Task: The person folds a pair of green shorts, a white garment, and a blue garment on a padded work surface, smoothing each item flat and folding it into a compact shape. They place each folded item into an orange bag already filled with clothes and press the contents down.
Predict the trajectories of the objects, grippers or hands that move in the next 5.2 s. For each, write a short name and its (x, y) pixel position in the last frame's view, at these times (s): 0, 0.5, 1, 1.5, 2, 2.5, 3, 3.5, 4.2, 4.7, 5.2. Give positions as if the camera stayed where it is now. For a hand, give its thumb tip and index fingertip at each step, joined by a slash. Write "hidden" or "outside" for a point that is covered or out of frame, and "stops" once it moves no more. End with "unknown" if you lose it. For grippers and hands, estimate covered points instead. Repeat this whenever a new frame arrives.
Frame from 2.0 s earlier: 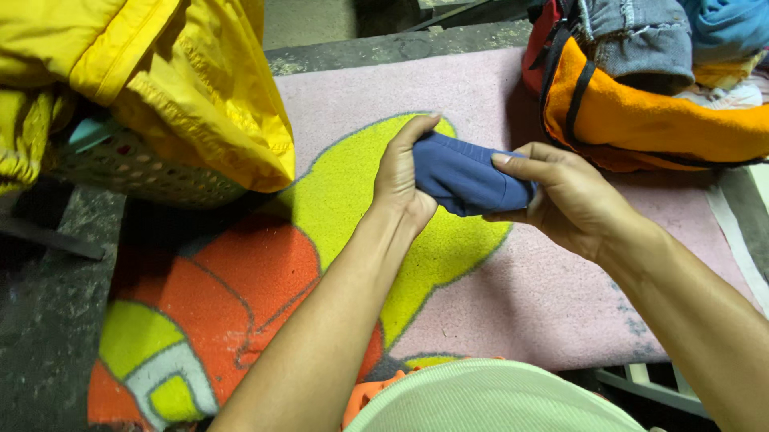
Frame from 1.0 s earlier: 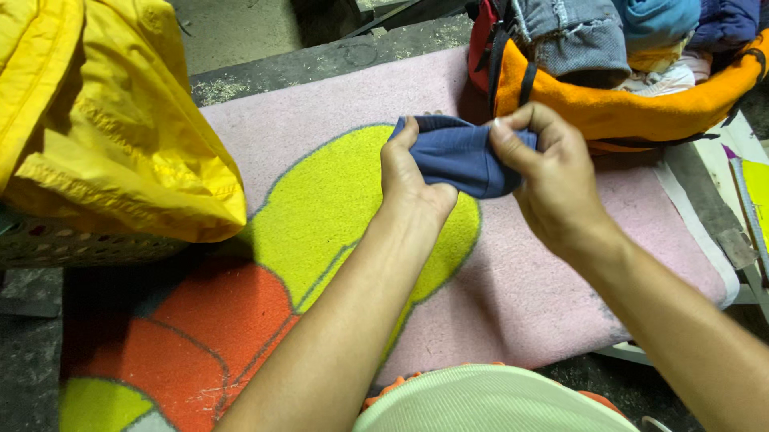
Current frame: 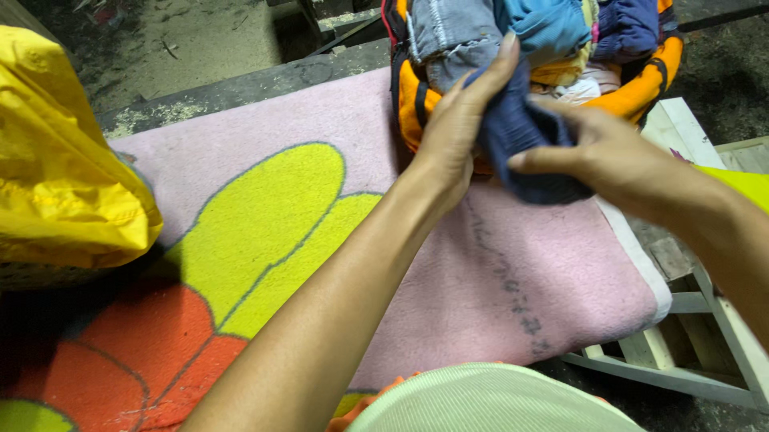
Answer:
folded dark blue garment: (526, 138) (564, 59) (535, 83) (521, 90) (529, 88) (538, 87) (551, 90) stops
orange bag filled with clothes: (541, 72) (538, 71) (540, 71) (549, 70) (549, 69) (551, 66) (549, 65) (555, 68) (538, 88) stops
left hand: (491, 58)/(506, 67) (500, 135)/(506, 116) (497, 103)/(498, 113) (505, 115)/(512, 110) (499, 110)/(506, 108) (492, 111)/(497, 105) (480, 115)/(491, 105) (467, 122)/(472, 107) (390, 147)/(384, 137) (160, 205)/(120, 177) (17, 280)/outside
right hand: (510, 163)/(499, 116) (557, 87)/(564, 31) (547, 105)/(548, 71) (511, 106)/(517, 89) (551, 110)/(531, 96) (555, 145)/(552, 97) (563, 132)/(569, 115) (571, 127)/(588, 112) (402, 150)/(404, 140) (159, 194)/(145, 172) (2, 225)/outside

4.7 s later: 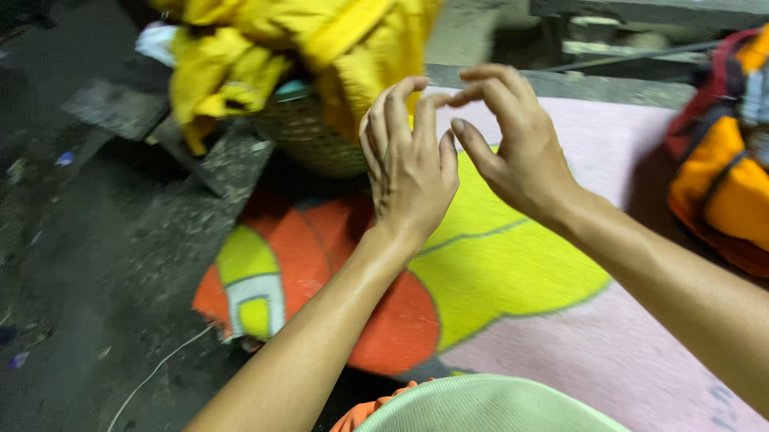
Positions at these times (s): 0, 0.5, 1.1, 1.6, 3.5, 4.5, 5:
orange bag filled with clothes: (727, 156) (727, 156) (727, 156) (727, 156) outside outside outside
left hand: (446, 136)/(442, 101) (327, 147)/(309, 106) (281, 108)/(255, 74) (513, 162)/(532, 133) outside/(703, 75) (759, 96)/(749, 131) outside/(736, 184)
right hand: (459, 127)/(461, 105) (336, 103)/(309, 58) (381, 100)/(353, 54) unknown

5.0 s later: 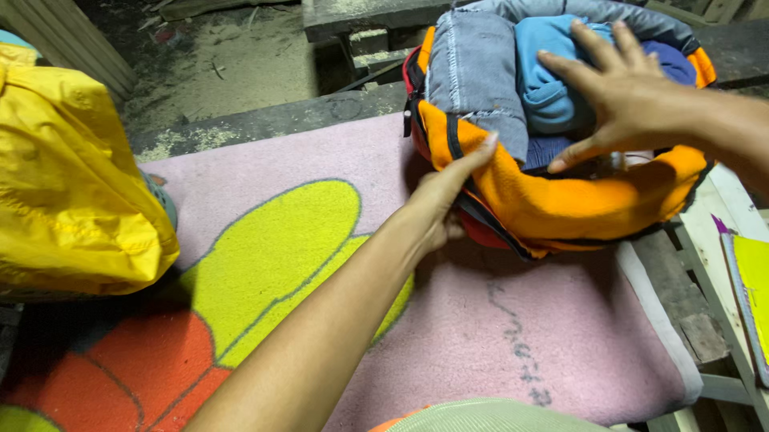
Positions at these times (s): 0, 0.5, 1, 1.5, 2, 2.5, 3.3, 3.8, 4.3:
orange bag filled with clothes: (555, 134) (573, 136) (577, 137) (567, 131) (558, 129) (565, 133) (568, 122) (563, 113) (573, 100)
left hand: (493, 151)/(487, 163) (534, 172)/(543, 178) (532, 136)/(549, 166) (457, 113)/(443, 167) (424, 82)/(432, 105) (422, 42)/(436, 39) (442, 45)/(451, 43) (448, 46)/(463, 82) (445, 82)/(436, 88)
right hand: (559, 167)/(545, 54) (555, 158)/(546, 40) (573, 154)/(550, 53) (675, 82)/(708, 42) (679, 79)/(646, 102) (681, 65)/(658, 66) (682, 60)/(660, 82) (685, 64)/(673, 79) (705, 58)/(688, 95)

